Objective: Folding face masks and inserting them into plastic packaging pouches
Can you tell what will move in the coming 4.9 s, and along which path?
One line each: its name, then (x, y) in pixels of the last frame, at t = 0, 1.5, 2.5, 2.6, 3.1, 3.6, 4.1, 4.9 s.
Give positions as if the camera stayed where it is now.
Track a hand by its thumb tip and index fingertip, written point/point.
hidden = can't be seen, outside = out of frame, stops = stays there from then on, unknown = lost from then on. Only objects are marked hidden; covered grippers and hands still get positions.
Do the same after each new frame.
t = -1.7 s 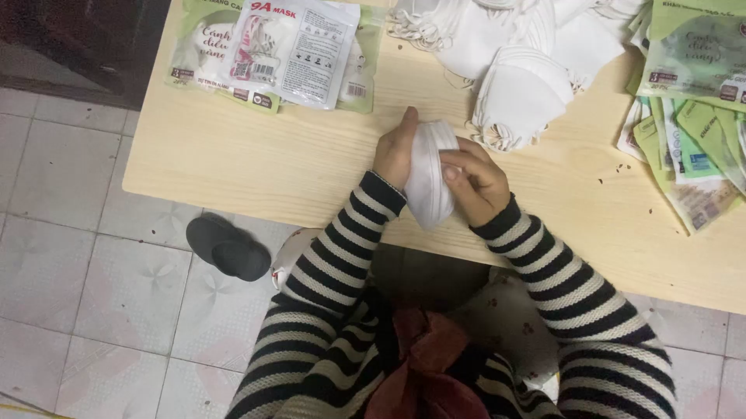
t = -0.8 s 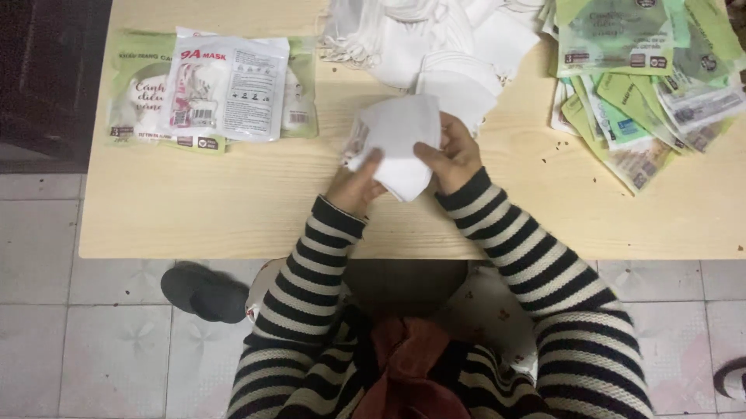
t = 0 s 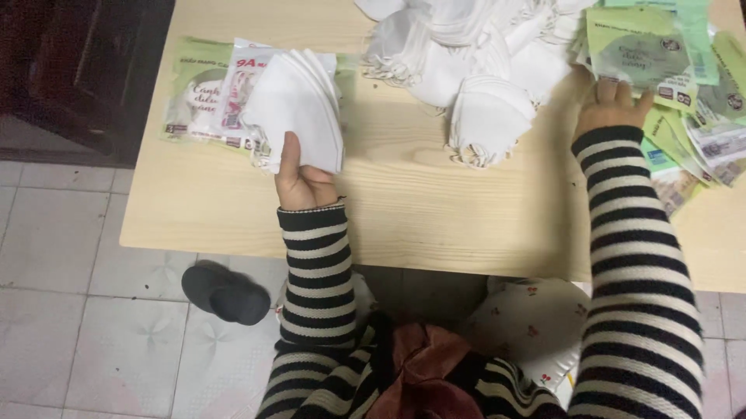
stack of white folded face masks: (296, 112) (524, 105) (526, 114) (525, 112) (500, 119) (399, 174) (382, 194) (381, 218)
light green plastic mask pouch: (639, 56) (397, 176) (352, 200) (353, 201) (342, 194) (332, 193) (314, 187) (297, 213)
left hand: (290, 135)/(295, 118) (418, 226)/(427, 185) (293, 217)/(290, 203) (287, 235)/(301, 197) (376, 208)/(375, 193) (364, 187)/(366, 196) (362, 200)/(356, 195) (365, 223)/(358, 215)
right hand: (587, 125)/(593, 86) (536, 113)/(544, 89) (541, 127)/(552, 95) (540, 128)/(550, 96) (515, 134)/(519, 110) (406, 181)/(418, 168) (397, 212)/(398, 195) (366, 221)/(363, 204)

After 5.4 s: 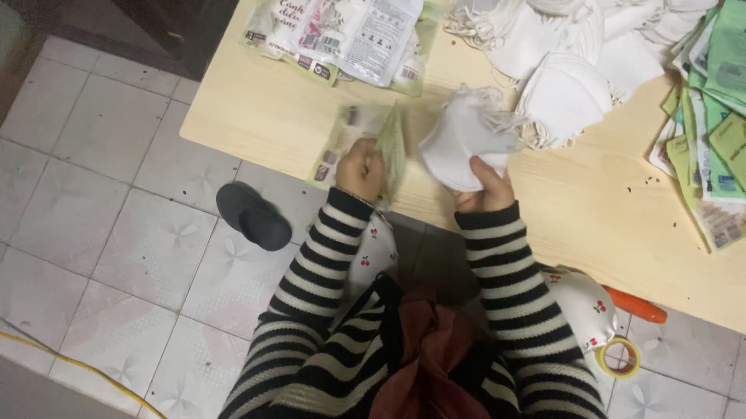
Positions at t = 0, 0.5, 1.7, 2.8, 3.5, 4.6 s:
stack of white folded face masks: (469, 140) (412, 177) (377, 191) hidden hidden hidden
light green plastic mask pouch: (361, 149) (358, 151) (402, 192) (296, 8) stops
bunch of white face masks with ear loops: hidden hidden hidden hidden (556, 100) (483, 143)
left hand: (375, 150)/(374, 156) (388, 157)/(388, 155) (357, 196)/(337, 145) (395, 91)/(354, 62) (479, 112)/(479, 105) (483, 110)/(492, 107)
right hand: (471, 152)/(479, 133) (415, 185)/(417, 176) (408, 169)/(409, 161) (573, 116)/(576, 108) (550, 129)/(593, 91) (558, 115)/(594, 86)

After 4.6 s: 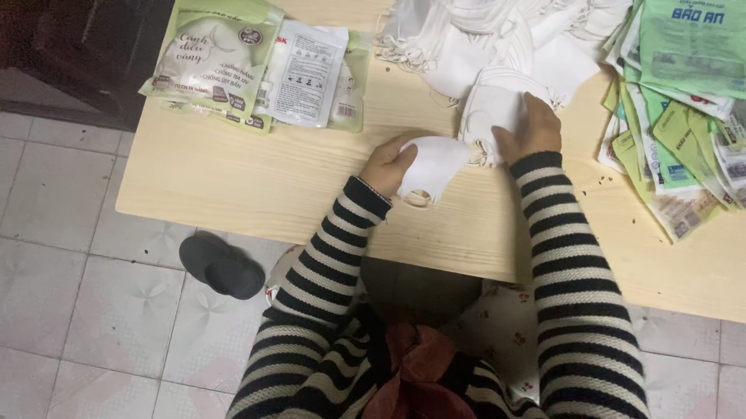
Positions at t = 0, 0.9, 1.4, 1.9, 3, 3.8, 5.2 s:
bunch of white face masks with ear loops: (431, 166) (438, 161) (437, 167) (439, 168) (437, 161) (421, 154) (437, 172)
left hand: (420, 140)/(430, 134) (406, 132)/(417, 126) (409, 133)/(425, 129) (415, 138)/(427, 126) (402, 131)/(412, 121) (395, 129)/(403, 117) (404, 136)/(417, 127)
right hand: (499, 128)/(529, 96) (462, 140)/(467, 134) (456, 146)/(461, 144) (479, 123)/(485, 115) (454, 144)/(461, 142) (481, 134)/(501, 127) (454, 148)/(456, 144)

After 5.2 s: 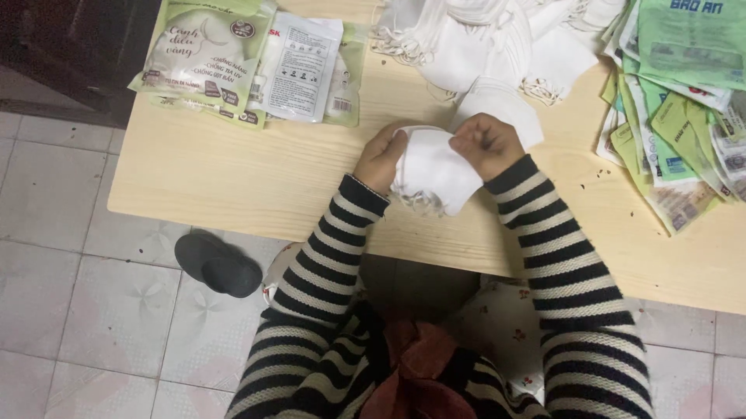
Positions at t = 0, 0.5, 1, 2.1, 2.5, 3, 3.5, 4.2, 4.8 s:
left hand: (400, 131)/(413, 122) (415, 141)/(423, 129) (404, 135)/(410, 121) (414, 137)/(420, 124) (401, 136)/(401, 114) (406, 139)/(408, 108) (416, 152)/(427, 139) (425, 134)/(429, 138) (424, 142)/(427, 140)
right hand: (451, 143)/(453, 139) (455, 134)/(455, 135) (488, 135)/(507, 114) (448, 144)/(454, 144) (498, 136)/(538, 108) (499, 136)/(536, 117) (522, 123)/(529, 120) (469, 141)/(474, 136) (503, 134)/(533, 107)

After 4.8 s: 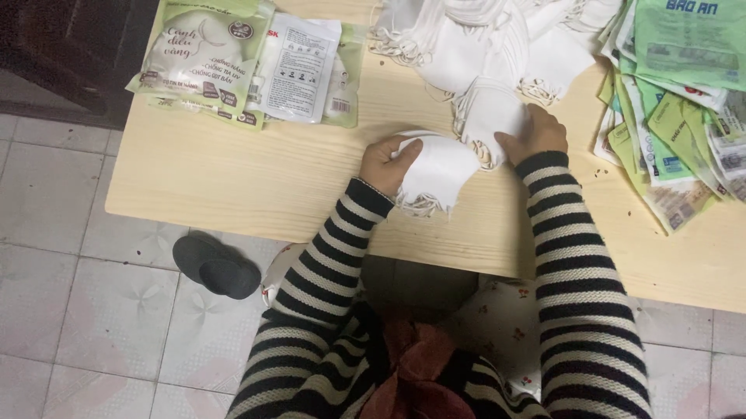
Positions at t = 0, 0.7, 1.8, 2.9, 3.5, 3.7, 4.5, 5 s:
left hand: (422, 141)/(424, 139) (407, 136)/(410, 134) (417, 138)/(425, 139) (421, 138)/(427, 142) (419, 138)/(427, 141) (418, 137)/(425, 139) (416, 133)/(426, 140) (417, 139)/(423, 134)
right hand: (500, 133)/(530, 106) (540, 98)/(546, 96) (493, 129)/(520, 105) (494, 134)/(532, 103) (491, 139)/(529, 110) (501, 129)/(520, 115) (469, 143)/(472, 142) (493, 132)/(529, 97)

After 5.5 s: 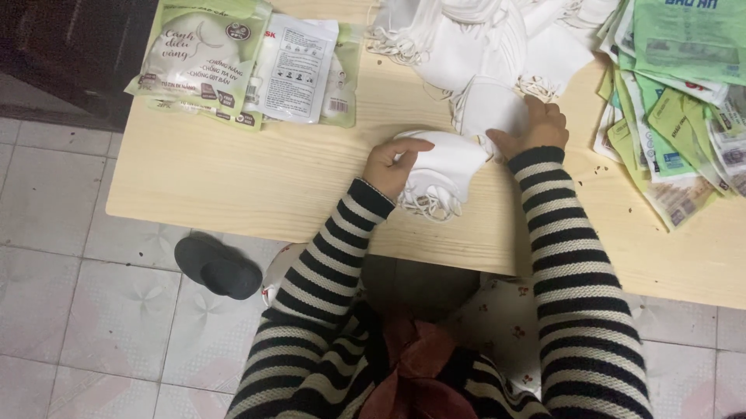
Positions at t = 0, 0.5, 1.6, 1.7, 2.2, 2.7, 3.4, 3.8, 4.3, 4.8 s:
left hand: (416, 151)/(430, 146) (418, 158)/(431, 148) (421, 137)/(424, 135) (417, 135)/(420, 133) (423, 140)/(426, 139) (418, 137)/(422, 141) (405, 135)/(412, 138) (418, 127)/(428, 141) (419, 133)/(427, 139) (421, 140)/(427, 141)
right hand: (492, 133)/(529, 99) (507, 126)/(520, 103) (462, 139)/(465, 132) (475, 122)/(481, 116) (487, 127)/(528, 92) (515, 115)/(520, 108) (489, 113)/(491, 113) (469, 130)/(473, 127) (463, 133)/(466, 132) (484, 127)/(521, 93)

